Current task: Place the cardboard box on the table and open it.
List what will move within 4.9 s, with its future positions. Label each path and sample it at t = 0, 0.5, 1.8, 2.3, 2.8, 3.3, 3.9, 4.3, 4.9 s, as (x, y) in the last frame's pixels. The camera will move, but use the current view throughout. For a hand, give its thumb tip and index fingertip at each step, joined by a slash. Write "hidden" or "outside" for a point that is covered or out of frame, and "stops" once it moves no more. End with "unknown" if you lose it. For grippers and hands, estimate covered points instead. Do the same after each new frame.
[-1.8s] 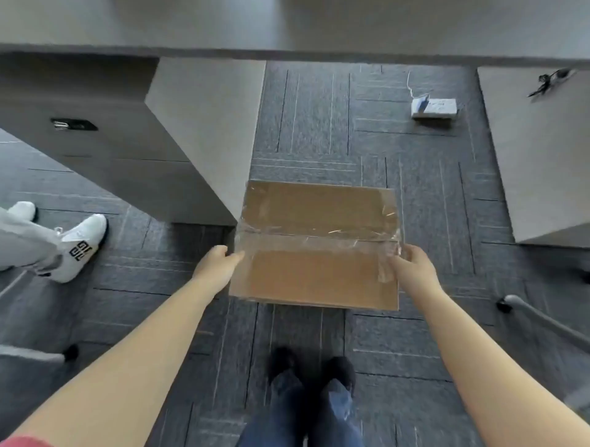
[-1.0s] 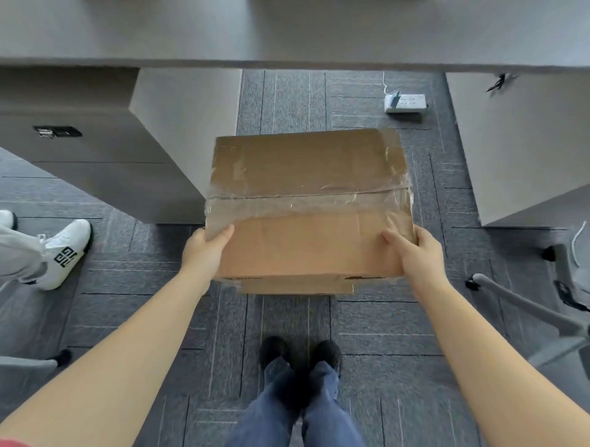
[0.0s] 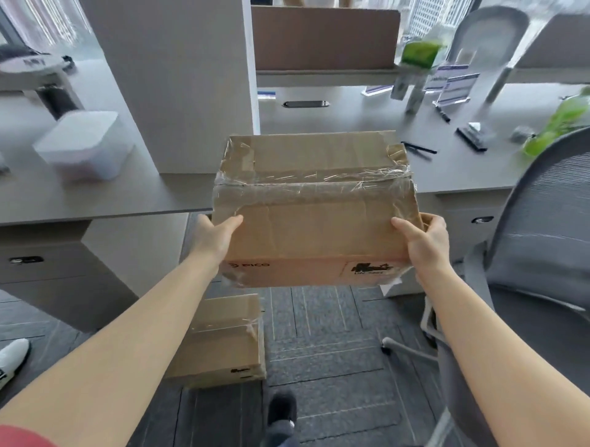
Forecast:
brown PICO cardboard box: (315, 208) (354, 130) (356, 110) (357, 109) (376, 98) (370, 102) (359, 113) (360, 113) (357, 118)
left hand: (239, 211)/(209, 212) (292, 132)/(273, 136) (313, 108)/(303, 112) (343, 99)/(334, 85) (359, 60)/(355, 65) (361, 112)/(353, 111) (348, 132)/(342, 123) (350, 107)/(346, 104) (331, 71)/(332, 74)
right hand: (393, 214)/(411, 210) (418, 135)/(433, 134) (396, 106)/(401, 108) (401, 106)/(398, 105) (421, 81)/(420, 85) (417, 113)/(411, 107) (403, 122)/(395, 118) (398, 102)/(401, 96) (393, 85)/(392, 80)

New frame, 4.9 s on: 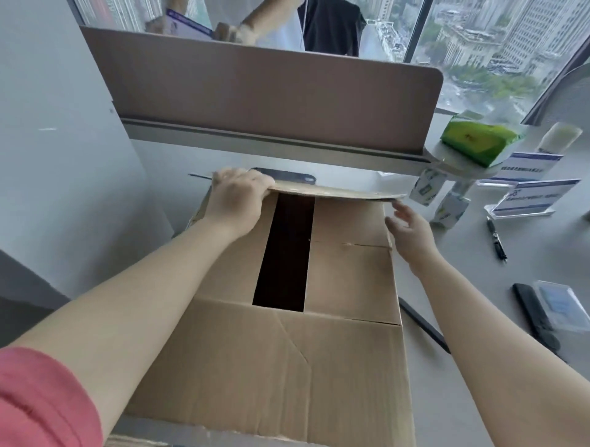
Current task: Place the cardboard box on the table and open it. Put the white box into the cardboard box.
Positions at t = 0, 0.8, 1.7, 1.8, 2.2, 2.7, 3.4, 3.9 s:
brown PICO cardboard box: (290, 277) (293, 279) (305, 269) (303, 267) (310, 271) (308, 264) (309, 266) (307, 257)
left hand: (258, 180)/(267, 180) (286, 197)/(277, 165) (294, 238)/(292, 191) (287, 252)/(290, 205) (248, 204)/(256, 192) (217, 241)/(227, 210) (208, 235)/(214, 219) (176, 203)/(190, 201)
right hand: (386, 216)/(392, 200) (356, 190)/(374, 173) (317, 239)/(339, 203) (317, 254)/(336, 216) (359, 216)/(350, 217) (392, 267)/(407, 236) (401, 269)/(403, 251) (325, 238)/(328, 221)

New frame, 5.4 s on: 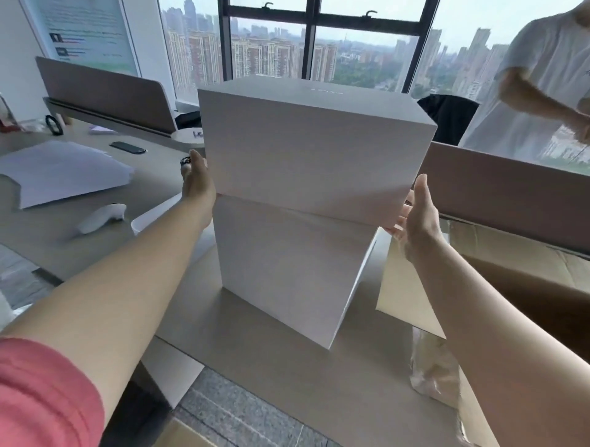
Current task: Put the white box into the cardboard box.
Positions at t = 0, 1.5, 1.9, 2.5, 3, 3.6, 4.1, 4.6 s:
brown PICO cardboard box: (507, 309) (507, 309) (507, 309) (507, 309) (507, 309) (511, 357) (514, 355) (530, 353)
white product box: (313, 152) hidden hidden outside outside outside stops

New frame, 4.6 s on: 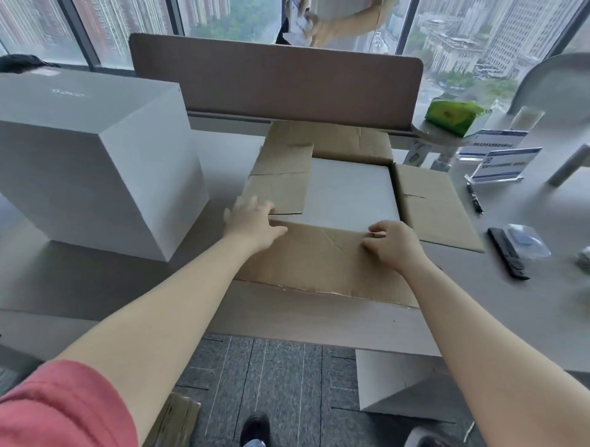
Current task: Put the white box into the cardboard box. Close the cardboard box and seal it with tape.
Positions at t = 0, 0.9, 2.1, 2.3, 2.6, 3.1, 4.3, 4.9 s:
brown PICO cardboard box: (330, 212) (323, 210) (324, 206) (326, 204) (325, 211) (326, 215) (317, 225) (323, 244)
left hand: (286, 223)/(273, 205) (319, 238)/(304, 213) (297, 170)/(293, 171) (313, 178)/(300, 177) (314, 193)/(301, 189) (288, 143)/(270, 140) (267, 169)/(260, 160) (334, 123)/(335, 128)
right hand: (365, 237)/(369, 227) (395, 241)/(397, 223) (417, 193)/(419, 190) (401, 188)/(417, 179) (385, 199)/(397, 182) (380, 152)/(391, 150) (386, 183)/(385, 174) (419, 144)/(416, 148)

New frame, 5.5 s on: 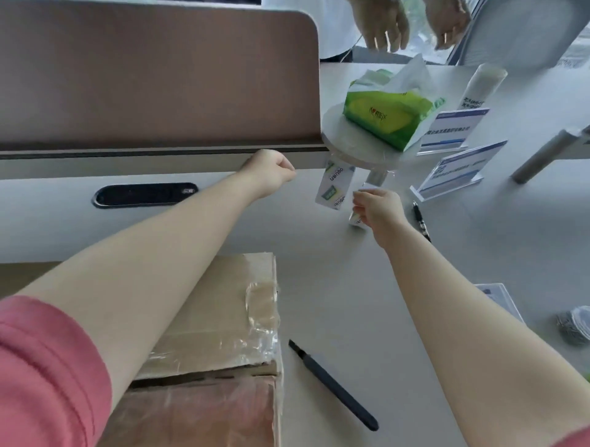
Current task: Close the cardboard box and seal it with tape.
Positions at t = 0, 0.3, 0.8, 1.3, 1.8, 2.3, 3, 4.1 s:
roll of clear packing tape: (335, 184) (333, 186) (327, 187) (330, 190) (328, 182) (201, 175) outside outside
left hand: (292, 172)/(295, 176) (309, 160)/(313, 159) (344, 144)/(333, 153) (348, 143)/(344, 151) (325, 144)/(327, 142) (164, 139)/(159, 135) outside outside
right hand: (353, 197)/(353, 200) (335, 176)/(332, 183) (333, 169)/(323, 175) (334, 170)/(333, 175) (324, 157)/(330, 168) (187, 160)/(197, 168) outside outside

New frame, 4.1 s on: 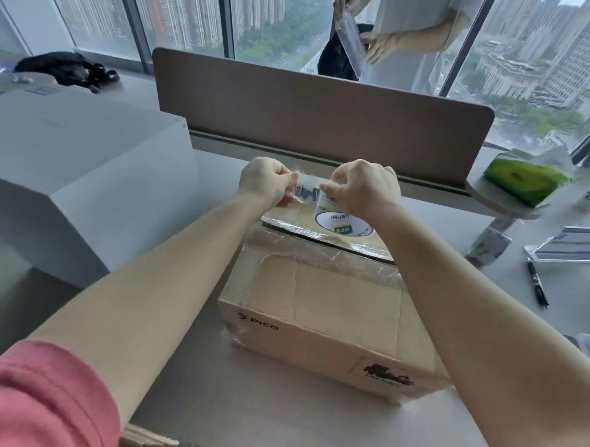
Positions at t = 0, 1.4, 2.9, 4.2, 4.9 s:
roll of clear packing tape: (343, 212) (332, 239) (322, 237) (351, 250) (397, 261)
left hand: (297, 172)/(295, 184) (251, 206)/(244, 222) (255, 215)/(267, 231) (299, 240)/(294, 216) (317, 230)/(315, 217)
right hand: (322, 175)/(328, 182) (316, 210)/(318, 210) (321, 201)/(328, 216) (345, 213)/(377, 231) (396, 229)/(418, 251)

